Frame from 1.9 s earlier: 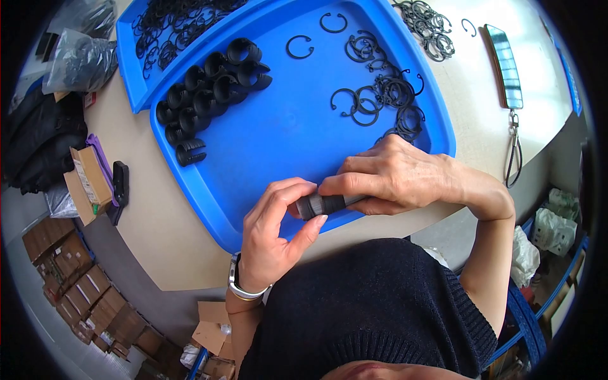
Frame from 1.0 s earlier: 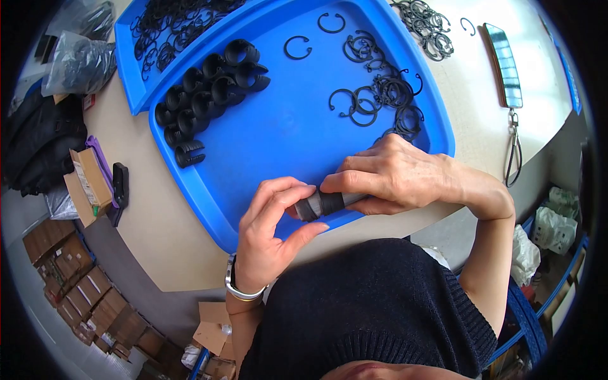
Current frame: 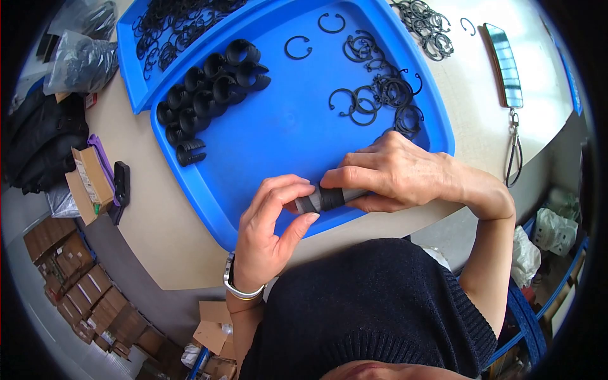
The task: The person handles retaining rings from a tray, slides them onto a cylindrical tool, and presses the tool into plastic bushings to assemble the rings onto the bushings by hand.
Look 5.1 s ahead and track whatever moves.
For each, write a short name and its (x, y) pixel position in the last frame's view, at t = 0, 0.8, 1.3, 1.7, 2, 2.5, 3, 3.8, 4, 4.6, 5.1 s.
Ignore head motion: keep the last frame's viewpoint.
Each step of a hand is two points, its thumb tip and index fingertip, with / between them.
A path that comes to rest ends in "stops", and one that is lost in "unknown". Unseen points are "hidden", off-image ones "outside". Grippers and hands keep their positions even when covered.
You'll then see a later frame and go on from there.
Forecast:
left hand: (315, 214)/(308, 187) (321, 215)/(316, 180) (321, 215)/(312, 182) (326, 215)/(312, 183) (323, 212)/(312, 184) (321, 212)/(312, 183) (322, 211)/(318, 177) (323, 212)/(316, 180) stops
right hand: (357, 205)/(328, 182) (354, 204)/(334, 188) (354, 203)/(334, 187) (353, 207)/(329, 187) (353, 207)/(329, 186) (353, 205)/(330, 182) (354, 205)/(338, 186) (352, 205)/(341, 186) unknown

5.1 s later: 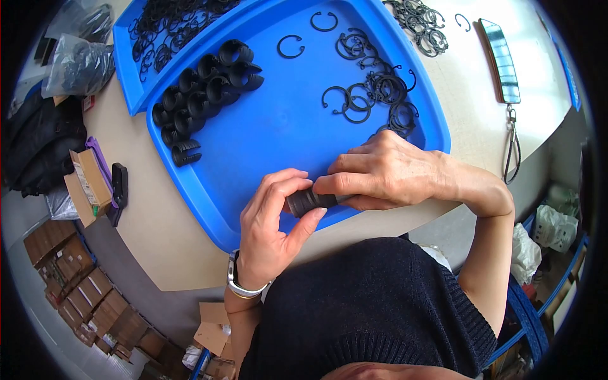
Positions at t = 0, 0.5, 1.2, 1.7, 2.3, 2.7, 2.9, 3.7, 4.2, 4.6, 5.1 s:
right hand: (349, 203)/(321, 187) (350, 202)/(322, 185) (346, 204)/(326, 180) (347, 205)/(338, 182) (348, 206)/(338, 183) unknown

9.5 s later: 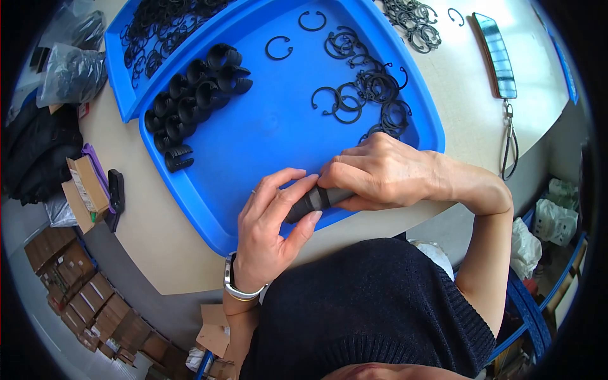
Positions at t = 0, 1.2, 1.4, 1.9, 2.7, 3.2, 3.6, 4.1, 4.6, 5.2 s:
grey metal cylindrical tool: (325, 198) (324, 199) (325, 199) (326, 199) (324, 198) (320, 200) (308, 223) (259, 217) (224, 206) (212, 216)
stack of black retaining rings: (305, 203) (305, 205) (306, 205) (307, 205) (306, 204) (301, 208) (291, 230) (241, 229) (217, 211) (197, 198)
left hand: (317, 211)/(310, 178) (327, 216)/(310, 182) (329, 214)/(310, 182) (325, 210)/(310, 182) (324, 208)/(310, 180) (304, 238)/(265, 183) (289, 246)/(259, 224) (258, 223)/(222, 200) (248, 211)/(234, 182) (215, 214)/(201, 192)
right hand: (345, 204)/(338, 181) (342, 208)/(330, 185) (341, 209)/(330, 185) (341, 209)/(329, 186) (341, 206)/(326, 184) (341, 209)/(318, 181) (335, 235)/(308, 193) (293, 228)/(249, 217) (233, 213)/(210, 205) (227, 221)/(198, 202)

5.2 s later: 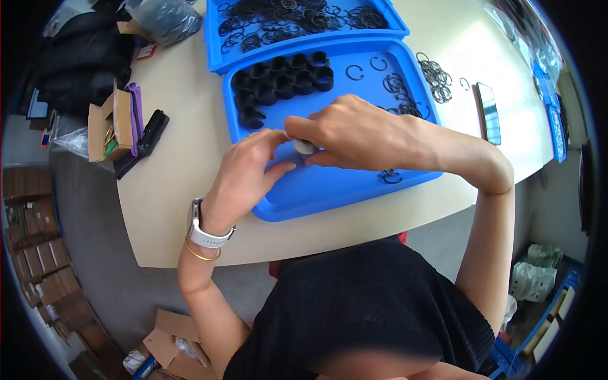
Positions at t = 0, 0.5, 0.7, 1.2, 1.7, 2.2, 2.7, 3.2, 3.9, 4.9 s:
grey metal cylindrical tool: (302, 149) (277, 110) (267, 101) (259, 96) (255, 91) (253, 93) (251, 91) (251, 89) (359, 97) (368, 128)
stack of black retaining rings: (286, 138) (278, 122) (273, 115) (259, 113) (260, 115) (259, 115) (258, 116) (260, 117) (272, 112) (272, 112)
left hand: (285, 162)/(287, 137) (245, 124)/(241, 105) (254, 120)/(249, 100) (271, 119)/(258, 104) (271, 118)/(259, 106) unknown
right hand: (313, 158)/(298, 134) (284, 118)/(269, 97) (277, 109)/(261, 89) (270, 102)/(254, 84) (266, 94)/(249, 79) (267, 93)/(249, 79) (268, 89)/(250, 77) (262, 93)/(252, 75) (365, 108)/(359, 80) (376, 144)/(369, 113)

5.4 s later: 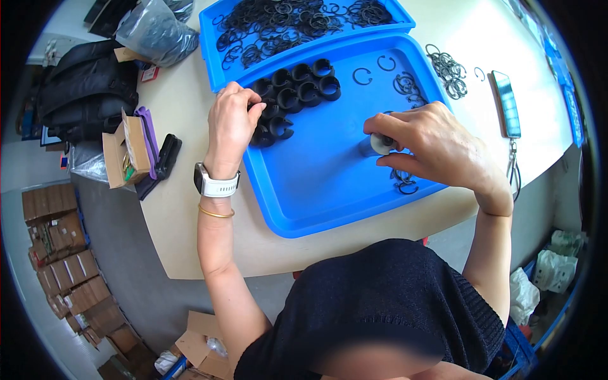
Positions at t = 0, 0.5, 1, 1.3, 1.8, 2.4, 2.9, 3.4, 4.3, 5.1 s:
small bunch of black retaining rings: hidden hidden hidden (420, 115) (428, 132) (408, 172) (410, 175) (406, 172) (418, 154) (411, 172)
left hand: (259, 104)/(254, 98) (258, 103)/(252, 96) (330, 166)/(331, 149) (381, 190)/(387, 181) (401, 194)/(410, 173) (397, 182)/(392, 173) (400, 185)/(395, 175) (399, 182)/(395, 180) (398, 185)/(393, 188) (401, 183)/(395, 184)
right hand: (387, 163)/(376, 130) (398, 161)/(382, 116) (432, 109)/(430, 91) (426, 126)/(420, 101) (430, 139)/(430, 127) (409, 180)/(402, 169) (416, 180)/(406, 168) (414, 172)/(411, 167) (420, 154)/(404, 140) (413, 176)/(412, 174)

